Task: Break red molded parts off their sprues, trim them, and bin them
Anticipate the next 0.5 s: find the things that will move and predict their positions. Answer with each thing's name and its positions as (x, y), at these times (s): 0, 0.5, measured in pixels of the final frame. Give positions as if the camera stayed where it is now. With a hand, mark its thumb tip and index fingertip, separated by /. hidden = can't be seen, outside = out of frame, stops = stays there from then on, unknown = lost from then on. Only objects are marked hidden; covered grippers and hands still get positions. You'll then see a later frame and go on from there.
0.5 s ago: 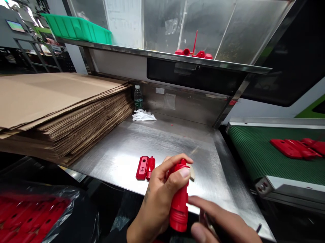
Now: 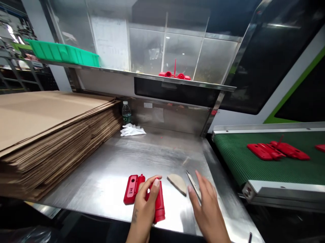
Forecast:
left hand: (161, 179)/(162, 177) (142, 179)/(152, 169)
right hand: (189, 190)/(190, 176) (173, 196)/(171, 188)

